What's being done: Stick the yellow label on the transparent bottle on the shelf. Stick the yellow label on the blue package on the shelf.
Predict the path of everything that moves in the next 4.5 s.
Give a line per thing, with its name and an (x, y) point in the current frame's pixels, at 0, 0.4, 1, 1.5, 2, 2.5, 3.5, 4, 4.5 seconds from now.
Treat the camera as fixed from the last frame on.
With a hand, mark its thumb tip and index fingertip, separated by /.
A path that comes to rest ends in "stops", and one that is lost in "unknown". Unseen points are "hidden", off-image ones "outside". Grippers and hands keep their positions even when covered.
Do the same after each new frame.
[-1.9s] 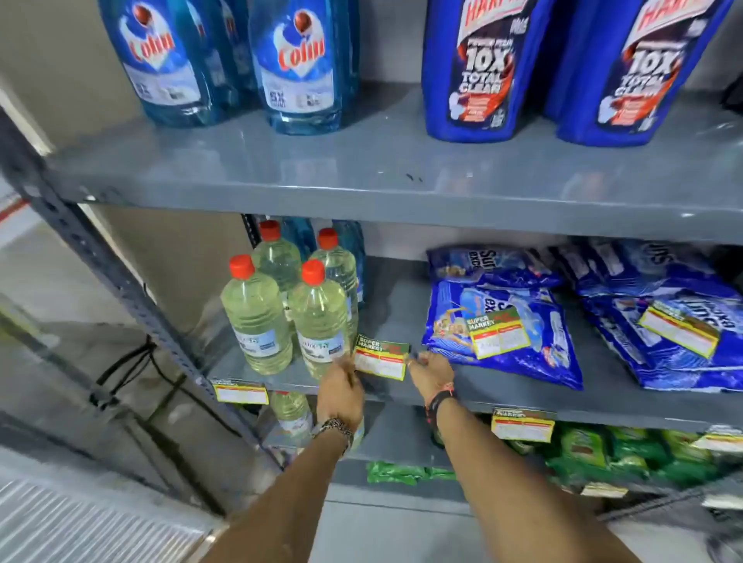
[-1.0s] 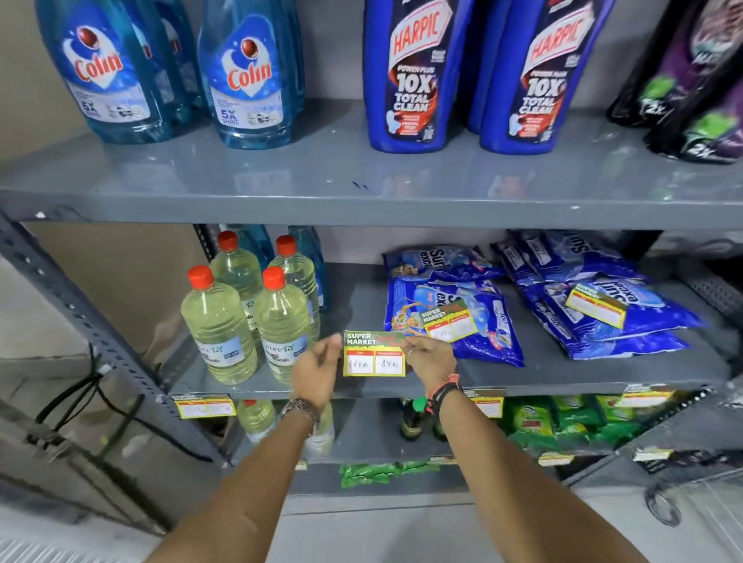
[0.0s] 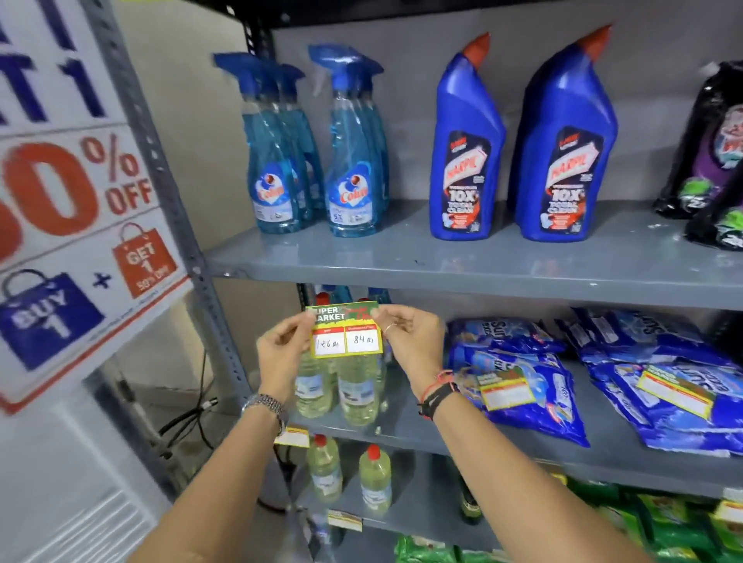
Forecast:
yellow supermarket price label (84 Rs): (346, 330) (291, 291) (294, 286) (296, 289) (297, 286) (283, 287) stops
yellow supermarket price label (124 Rs): (505, 389) (505, 389) (505, 389) (505, 389) (505, 389) (505, 389) (497, 392) (507, 376) (535, 354)
left hand: (314, 314)/(317, 318) (261, 272)/(260, 270) (267, 265)/(253, 261) (277, 263)/(278, 254) (261, 264)/(272, 248) (388, 333)/(408, 314) (478, 379)/(469, 383) (486, 364)/(483, 366) (510, 338)/(509, 336)
right hand: (374, 314)/(376, 312) (316, 278)/(317, 277) (305, 277)/(325, 280) (290, 260)/(307, 261) (324, 274)/(306, 256) (446, 340)/(418, 312) (512, 366)/(512, 374) (533, 360)/(533, 360) (571, 336)/(572, 339)

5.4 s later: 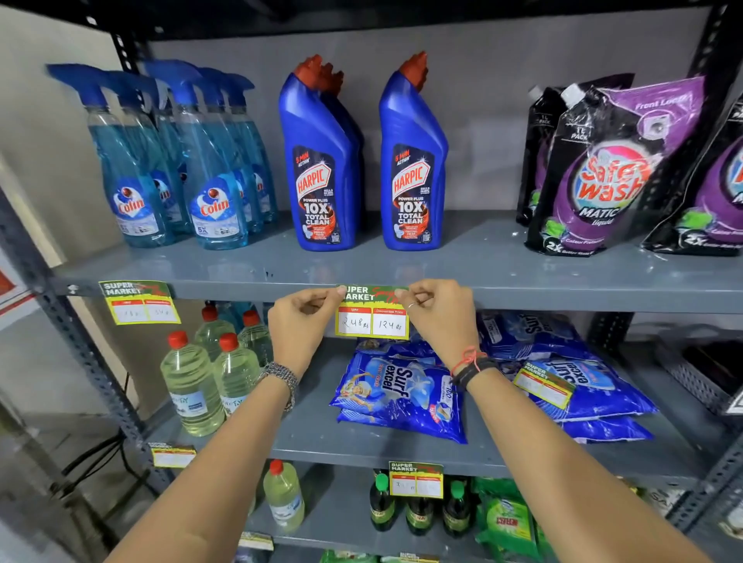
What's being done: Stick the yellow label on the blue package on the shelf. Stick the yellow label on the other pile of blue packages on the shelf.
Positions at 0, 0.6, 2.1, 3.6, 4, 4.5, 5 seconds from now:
yellow supermarket price label (124 Rs): (373, 312) (372, 311) (430, 307) stops
yellow supermarket price label (125 Rs): (544, 384) (544, 384) (544, 384) (597, 373) (658, 326) (657, 321) (661, 320)
left hand: (342, 287)/(337, 291) (360, 280)/(358, 274) (516, 380)/(521, 377) (594, 345)/(589, 337) (669, 302)/(667, 301) (665, 296)/(660, 297) (690, 287)/(661, 278)
right hand: (398, 289)/(404, 300) (374, 285)/(397, 267) (593, 404)/(590, 400) (638, 349)/(644, 347) (711, 302)/(716, 298) (714, 297)/(714, 294) (703, 289)/(723, 271)

